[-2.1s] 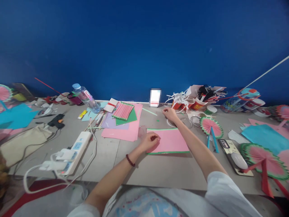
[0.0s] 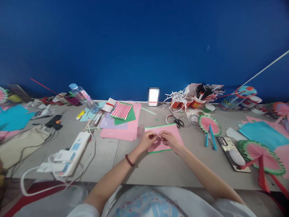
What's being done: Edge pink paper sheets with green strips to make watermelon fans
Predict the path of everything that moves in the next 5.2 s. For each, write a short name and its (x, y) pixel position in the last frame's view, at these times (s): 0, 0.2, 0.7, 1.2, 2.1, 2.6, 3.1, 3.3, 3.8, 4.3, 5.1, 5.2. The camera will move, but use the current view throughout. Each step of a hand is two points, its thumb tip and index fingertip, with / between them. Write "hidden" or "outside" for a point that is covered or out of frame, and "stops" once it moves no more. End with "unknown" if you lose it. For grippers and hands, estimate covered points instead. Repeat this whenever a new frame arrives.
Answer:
left hand: (159, 137)/(158, 139) (159, 137)/(158, 138) (159, 139)/(159, 140) (160, 141)/(159, 141) (159, 147)/(159, 148) (159, 160)/(163, 154) (161, 163)/(165, 156) (161, 163)/(166, 156) stops
right hand: (159, 133)/(161, 136) (160, 131)/(162, 134) (163, 132)/(161, 131) (161, 138)/(160, 140) (168, 150)/(167, 151) (167, 149)/(167, 152) (167, 149)/(167, 152) (167, 149)/(167, 152) (167, 149)/(167, 152) (167, 149)/(166, 152) (170, 148)/(170, 150) (170, 147)/(171, 150)

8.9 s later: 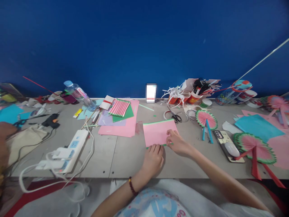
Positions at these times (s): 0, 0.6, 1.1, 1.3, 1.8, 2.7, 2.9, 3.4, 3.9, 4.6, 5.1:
right hand: (168, 142)/(167, 145) (169, 143)/(168, 146) (168, 143)/(167, 146) (167, 143)/(167, 146) (167, 144)/(167, 145) (167, 143)/(167, 146) (167, 143)/(167, 145) (168, 143)/(168, 145) (169, 142)/(169, 145) (172, 143)/(168, 142) (169, 153)/(164, 147)

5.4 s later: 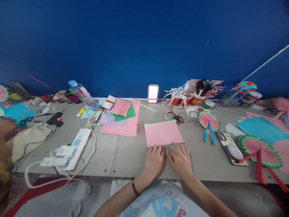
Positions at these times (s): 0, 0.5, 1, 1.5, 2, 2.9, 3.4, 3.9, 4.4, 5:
right hand: (170, 152)/(167, 147) (174, 151)/(170, 147) (175, 151)/(171, 144) (174, 151)/(170, 148) (171, 147)/(170, 145) (174, 145)/(172, 145) (166, 147)/(165, 148) (166, 149)/(164, 150) (166, 146)/(164, 146) (165, 147)/(162, 146)

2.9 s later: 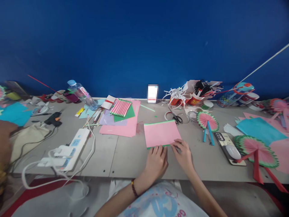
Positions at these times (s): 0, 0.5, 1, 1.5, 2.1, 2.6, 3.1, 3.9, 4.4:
left hand: (165, 157)/(167, 148) (163, 151)/(163, 149) (161, 150)/(162, 152) (159, 152)/(161, 150) stops
right hand: (173, 145)/(171, 145) (165, 147)/(164, 148) (165, 149)/(164, 150) (165, 146)/(163, 146) (164, 147)/(161, 147) (164, 147)/(161, 146) (165, 147)/(162, 147) (165, 149)/(160, 146) (165, 145)/(160, 141)

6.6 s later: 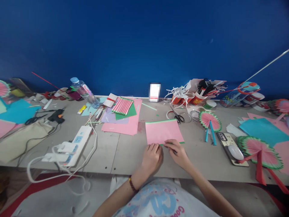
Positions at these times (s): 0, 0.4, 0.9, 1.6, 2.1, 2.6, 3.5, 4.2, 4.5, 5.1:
left hand: (159, 152)/(162, 148) (160, 150)/(162, 150) (160, 151)/(162, 149) (160, 151)/(162, 149) (160, 151)/(162, 149) (160, 151)/(162, 149) (160, 151)/(162, 149) (157, 150)/(161, 142) (157, 146)/(159, 140) (156, 143)/(158, 138)
right hand: (170, 148)/(163, 146) (167, 147)/(166, 144) (166, 144)/(166, 145) (170, 149)/(162, 146) (170, 149)/(162, 145) (168, 147)/(161, 142) (171, 146)/(163, 143) (175, 148)/(168, 137) (171, 145)/(162, 137) (176, 133)/(171, 128)

